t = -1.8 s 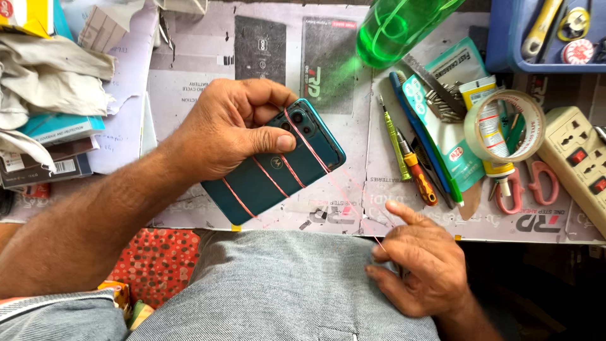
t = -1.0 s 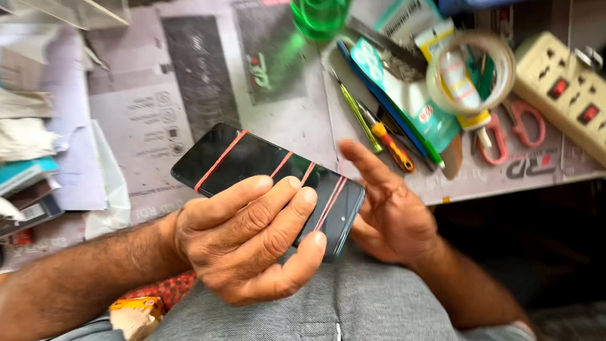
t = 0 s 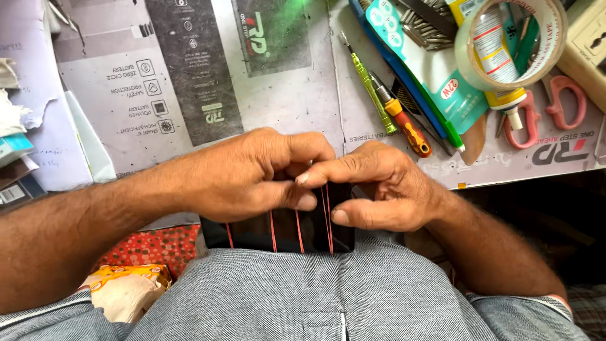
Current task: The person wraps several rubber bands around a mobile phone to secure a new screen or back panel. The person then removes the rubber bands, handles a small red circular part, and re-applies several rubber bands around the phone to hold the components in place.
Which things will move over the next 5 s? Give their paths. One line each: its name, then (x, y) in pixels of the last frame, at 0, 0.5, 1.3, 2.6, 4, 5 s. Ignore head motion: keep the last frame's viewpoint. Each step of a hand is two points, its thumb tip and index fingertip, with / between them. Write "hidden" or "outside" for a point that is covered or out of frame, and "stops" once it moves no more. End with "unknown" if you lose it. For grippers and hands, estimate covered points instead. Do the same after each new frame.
teal smartphone wrapped with pink rubber bands: (277, 216) (268, 162) (278, 162) (226, 143) (261, 145) (260, 160)
left hand: (314, 207)/(331, 187) (268, 124)/(261, 97) (271, 130)/(260, 94) (122, 152)/(220, 28) (197, 141)/(206, 99) (205, 167)/(196, 143)
right hand: (342, 219)/(305, 182) (320, 176)/(322, 156) (330, 142)/(333, 101) (258, 208)/(271, 113) (305, 164)/(288, 155) (312, 163)/(293, 168)

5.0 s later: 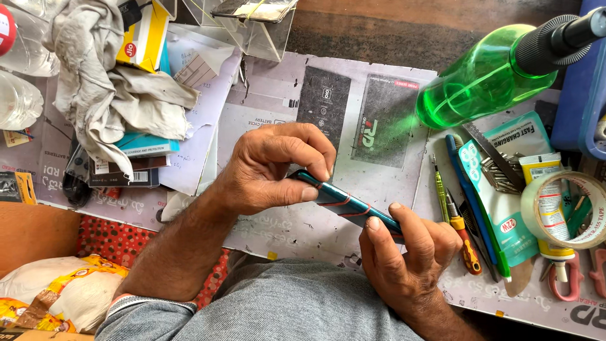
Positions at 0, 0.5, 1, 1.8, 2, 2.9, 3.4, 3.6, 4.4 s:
teal smartphone wrapped with pink rubber bands: (348, 207) (338, 208) (338, 210) (337, 203) (341, 201) (357, 191) (358, 205) (352, 189) (342, 170)
left hand: (316, 198)/(321, 180) (295, 207)/(293, 187) (292, 205)/(291, 185) (304, 201)/(308, 182) (290, 189)/(327, 153) (322, 165)/(334, 147) (305, 190)/(340, 127) (314, 203)/(340, 107) (324, 141)/(333, 130)
right hand: (375, 222)/(370, 221) (362, 225)/(357, 226) (367, 224)/(358, 222) (363, 222)/(358, 221) (356, 247)/(388, 191) (394, 254)/(363, 190) (437, 214)/(342, 224) (431, 202)/(342, 202) (370, 238)/(367, 182)

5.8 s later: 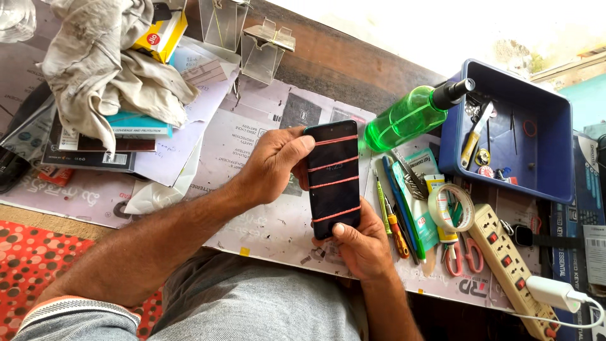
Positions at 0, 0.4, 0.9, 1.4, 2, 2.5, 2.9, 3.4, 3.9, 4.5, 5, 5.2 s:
teal smartphone wrapped with pink rubber bands: (334, 179) (329, 189) (316, 196) (311, 191) (328, 180) (285, 213) (324, 206) (299, 210) (274, 223) (278, 218) (281, 219) (284, 218)
left hand: (308, 138)/(320, 159) (312, 165)/(331, 169) (301, 157)/(311, 149) (299, 155)/(306, 146) (335, 203)/(313, 146) (265, 191)/(309, 192) (297, 238)/(297, 186) (274, 239)/(292, 187) (228, 236)/(298, 215) (219, 220)/(303, 217) (231, 200)/(308, 213) (238, 198)/(308, 207)
right hand: (338, 225)/(333, 199) (330, 225)/(321, 212) (314, 246)/(310, 233) (316, 236)/(308, 226) (318, 222)/(326, 202) (288, 273)/(307, 258) (337, 259)/(329, 235) (321, 259)/(313, 231) (299, 267)/(296, 247) (294, 263)/(292, 235) (292, 280)/(289, 243) (294, 279)/(292, 240)

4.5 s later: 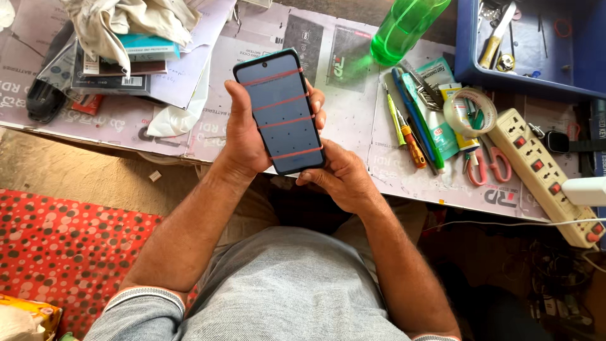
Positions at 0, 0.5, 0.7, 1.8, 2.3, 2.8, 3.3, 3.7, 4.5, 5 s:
teal smartphone wrapped with pink rubber bands: (280, 112) (283, 113) (287, 112) (283, 105) (283, 108) (285, 111) (283, 118) (279, 124) (281, 125) (311, 154)
left hand: (218, 87)/(304, 98) (230, 78)/(309, 100) (237, 75)/(309, 94) (238, 89)/(306, 75) (248, 100)/(306, 87) (241, 99)/(303, 79) (224, 99)/(303, 83) (213, 105)/(303, 86) (230, 111)/(304, 89) (323, 217)/(307, 100)
right hand: (304, 172)/(299, 147) (302, 184)/(297, 150) (304, 182)/(299, 146) (311, 163)/(305, 132) (310, 164)/(307, 132) (310, 164)/(307, 134) (304, 171)/(301, 145) (304, 177)/(300, 155) (300, 179)/(299, 152) (306, 194)/(305, 151)

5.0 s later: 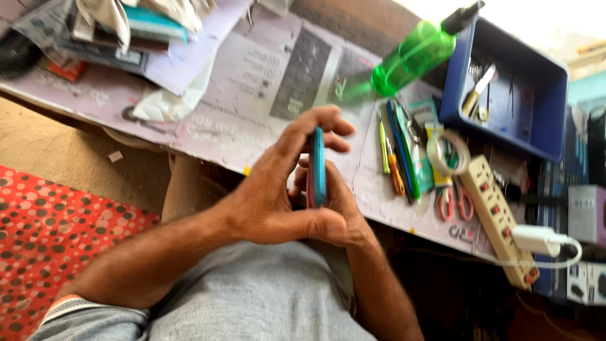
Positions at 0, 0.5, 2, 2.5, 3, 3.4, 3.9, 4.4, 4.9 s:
teal smartphone wrapped with pink rubber bands: (316, 169) (361, 250) (344, 219) (339, 210) (346, 191) (344, 175) (326, 155) (331, 170) (334, 162)
left hand: (335, 237)/(329, 118) (358, 252)/(369, 246) (343, 179)/(332, 190) (345, 164)/(334, 172) (346, 137)/(322, 157) (341, 134)/(338, 122) (315, 116)/(355, 116) (320, 113)/(355, 140) (331, 124)/(352, 132)
right hand: (301, 206)/(302, 163) (334, 242)/(313, 227) (376, 227)/(307, 231) (376, 218)/(309, 210) (379, 205)/(330, 194) (370, 206)/(325, 180) (318, 216)/(343, 177) (327, 221)/(354, 186) (327, 227)/(357, 186)

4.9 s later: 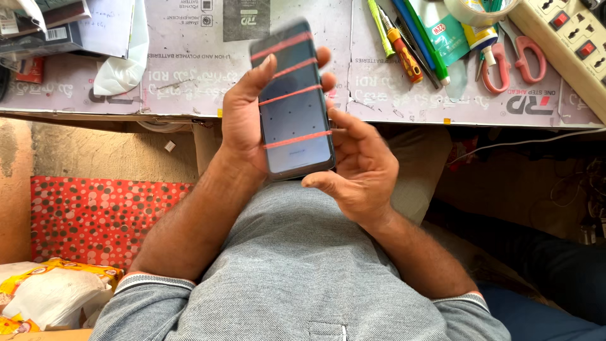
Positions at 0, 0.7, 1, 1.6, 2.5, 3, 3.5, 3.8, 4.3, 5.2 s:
teal smartphone wrapped with pink rubber bands: (292, 100) (339, 189) (343, 189) (330, 148) (366, 164) (359, 165) (358, 164) (357, 164) (361, 173) (339, 174)
left hand: (264, 55)/(310, 52) (352, 195)/(366, 153) (355, 195)/(372, 153) (349, 216)/(296, 106) (332, 140)/(341, 135) (331, 143)/(340, 126) (334, 143)/(338, 126) (333, 144)/(337, 127) (327, 157)/(334, 148) (329, 143)/(330, 139)
right hand: (310, 180)/(334, 118) (321, 161)/(311, 136) (322, 157)/(311, 132) (324, 208)/(309, 140) (422, 179)/(326, 178) (407, 159)/(332, 195) (404, 158)/(331, 195) (406, 159)/(332, 195) (418, 177)/(328, 193) (398, 182)/(315, 186)

